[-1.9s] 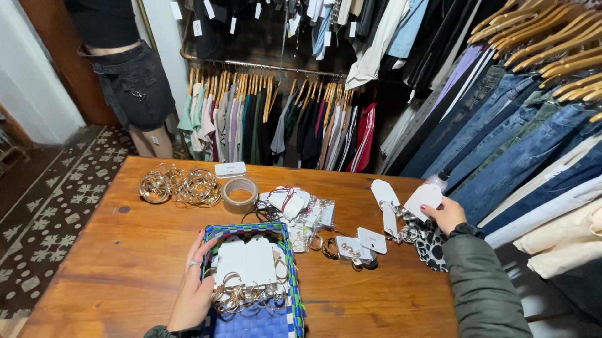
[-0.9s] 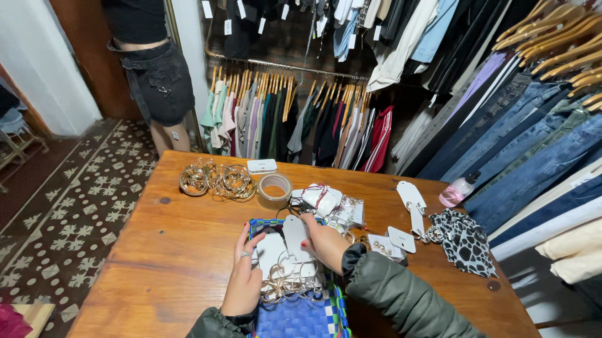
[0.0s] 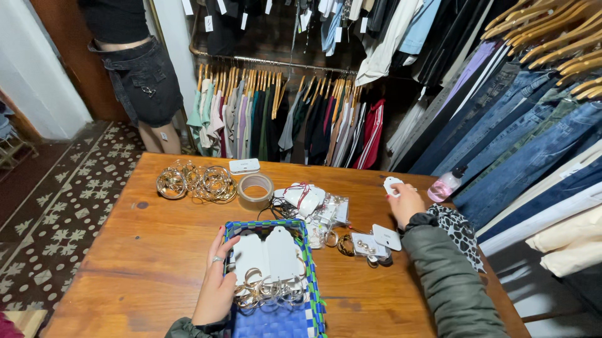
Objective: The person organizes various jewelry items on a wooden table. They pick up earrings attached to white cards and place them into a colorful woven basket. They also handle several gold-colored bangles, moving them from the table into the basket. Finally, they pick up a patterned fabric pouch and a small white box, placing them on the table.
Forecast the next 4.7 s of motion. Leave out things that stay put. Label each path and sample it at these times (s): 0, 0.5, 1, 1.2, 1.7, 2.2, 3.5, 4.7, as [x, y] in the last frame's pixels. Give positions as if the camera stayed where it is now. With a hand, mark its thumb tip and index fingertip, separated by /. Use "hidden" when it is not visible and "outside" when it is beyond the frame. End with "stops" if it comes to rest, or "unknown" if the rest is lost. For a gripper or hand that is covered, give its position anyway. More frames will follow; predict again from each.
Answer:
blue and green woven basket: [270, 280] [270, 280] [270, 280] [270, 280] [270, 280] [270, 280] [270, 280] [272, 297]
white card with hoop earrings: [393, 187] [398, 193] [394, 171] [313, 214] [248, 247] [283, 262] stops
brown earring card: [401, 217] [401, 217] [401, 217] [401, 217] [401, 217] [401, 217] [279, 250] hidden
left hand: [229, 277]/[240, 239] [230, 279]/[245, 243] [231, 273]/[244, 240] [231, 273]/[243, 237] [230, 270]/[251, 240] [231, 270]/[246, 239] [230, 272]/[243, 241] [278, 317]/[292, 262]
right hand: [389, 195]/[390, 186] [403, 198]/[413, 187] [399, 185]/[401, 179] [324, 228]/[324, 222] [264, 256]/[265, 250] [303, 228]/[300, 227] [286, 255]/[284, 242] [311, 292]/[313, 259]

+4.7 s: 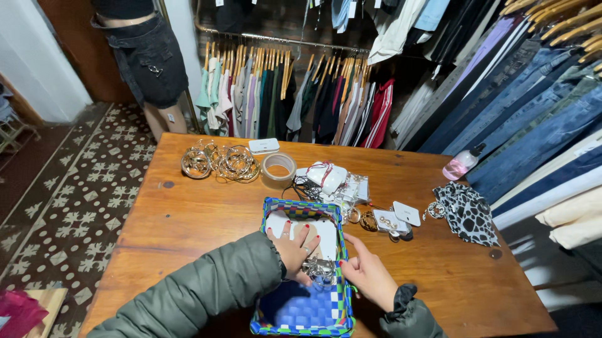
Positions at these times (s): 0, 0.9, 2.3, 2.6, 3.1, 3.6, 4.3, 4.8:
blue and green woven basket: [304, 269] [335, 273] [334, 257] stops
thin silver bangle: hidden hidden [235, 169] [234, 172] [358, 286] [362, 299] [357, 295] [352, 292]
left hand: [312, 288]/[319, 238] [298, 255]/[291, 214] [237, 174]/[235, 172] [228, 177]/[227, 180] [344, 300]/[340, 301] [353, 313]/[337, 303] [346, 304]/[355, 296] [240, 177]/[235, 176]
right hand: [342, 264]/[341, 234] [373, 269]/[365, 231] [372, 260]/[356, 248] [372, 261]/[355, 249] [372, 259]/[356, 248] stops

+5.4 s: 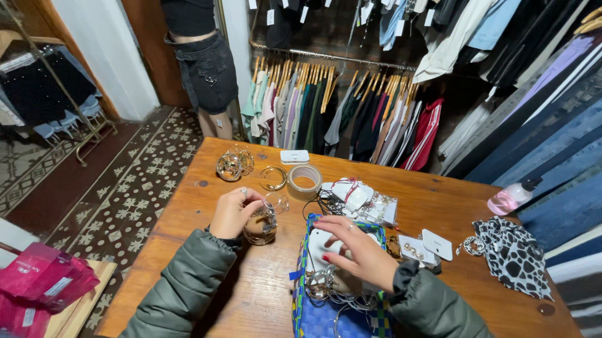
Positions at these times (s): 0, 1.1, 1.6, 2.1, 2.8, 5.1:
silver wire bangle: [268, 214] [308, 208] [345, 283] [352, 314] [355, 331] hidden
wide silver bangle: [264, 221] [290, 229] [311, 310] [261, 288] [316, 311] hidden
left hand: [263, 202]/[263, 204] [302, 249]/[302, 253] [300, 329]/[303, 336] [255, 316]/[246, 321] outside/[312, 332] [383, 337]/[399, 335]
right hand: [326, 255]/[314, 226] [326, 223]/[318, 225] [361, 292]/[363, 300] [355, 305]/[357, 314] [357, 314]/[349, 291] outside

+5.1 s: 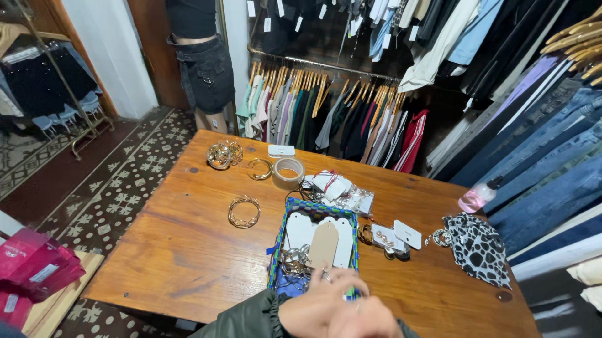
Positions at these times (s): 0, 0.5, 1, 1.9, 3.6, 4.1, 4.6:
left hand: [349, 310]/[363, 308] outside [374, 304]/[375, 290] [244, 160]/[235, 150] unknown

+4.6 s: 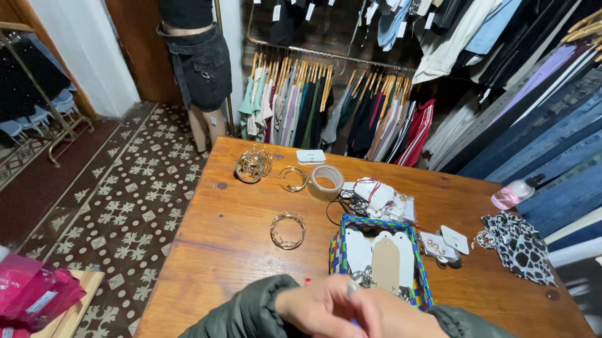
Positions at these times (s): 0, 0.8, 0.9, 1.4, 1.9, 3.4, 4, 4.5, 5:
beaded wire bangle: [288, 231] [286, 227] [286, 225] [339, 241] [406, 275] [362, 297] hidden hidden hidden
silver openwork cuff bracelet: [253, 165] [253, 165] [253, 165] [253, 165] [253, 165] [253, 165] [258, 163] [258, 167] [314, 200]
wide gold cuff bangle: hidden hidden hidden hidden hidden hidden [255, 164] [255, 168] [309, 207]
round silver bangle: hidden hidden hidden hidden hidden [280, 173] [258, 165] [259, 168] [326, 209]
left hand: [362, 336]/outside [288, 241]/[290, 244] [290, 241]/[290, 245] [347, 265]/[343, 268] [419, 303]/[407, 288] [360, 272]/[360, 256] [265, 180]/[261, 159] [261, 181]/[255, 173] [317, 223]/[310, 218]
right hand: [351, 329]/[344, 330] outside/[378, 332] [380, 337]/[374, 328] [416, 306]/[406, 278] [426, 270]/[423, 265] [374, 297]/[369, 282] [396, 286]/[389, 281] [392, 285]/[387, 280] [397, 276]/[390, 250]

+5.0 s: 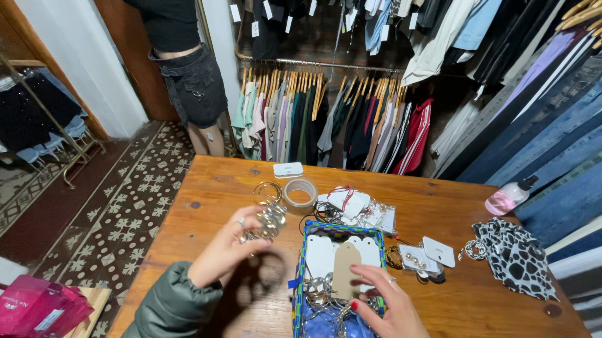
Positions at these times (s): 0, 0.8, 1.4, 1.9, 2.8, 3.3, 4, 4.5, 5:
silver openwork cuff bracelet: [266, 221] [356, 280] [385, 255] [350, 326] [356, 329] stops
looped wire cuff bracelet: [270, 211] [344, 268] [326, 259] [278, 239] [321, 263] [361, 273] [324, 292] hidden hidden
wide gold cuff bangle: [262, 228] [345, 297] [341, 287] [297, 259] [337, 302] [336, 296] [297, 262] [350, 299] [359, 322]
round silver bangle: [256, 235] [336, 324] [328, 325] [291, 297] [318, 329] [321, 332] [287, 303] [328, 328] [316, 311]
left hand: [269, 245]/[263, 240] [345, 303]/[345, 296] [326, 289]/[325, 297] [278, 265]/[283, 277] [322, 292]/[328, 293] [331, 304]/[335, 288] [291, 270]/[285, 264] [341, 301]/[339, 292] [317, 279]/[324, 279]
right hand: [354, 300]/[348, 271] [354, 308]/[363, 257] [400, 275]/[390, 278] outside/[352, 325] [353, 300]/[345, 282] [356, 295]/[350, 255] [321, 324]/[307, 304] [334, 327]/[336, 269] outside/[355, 290]

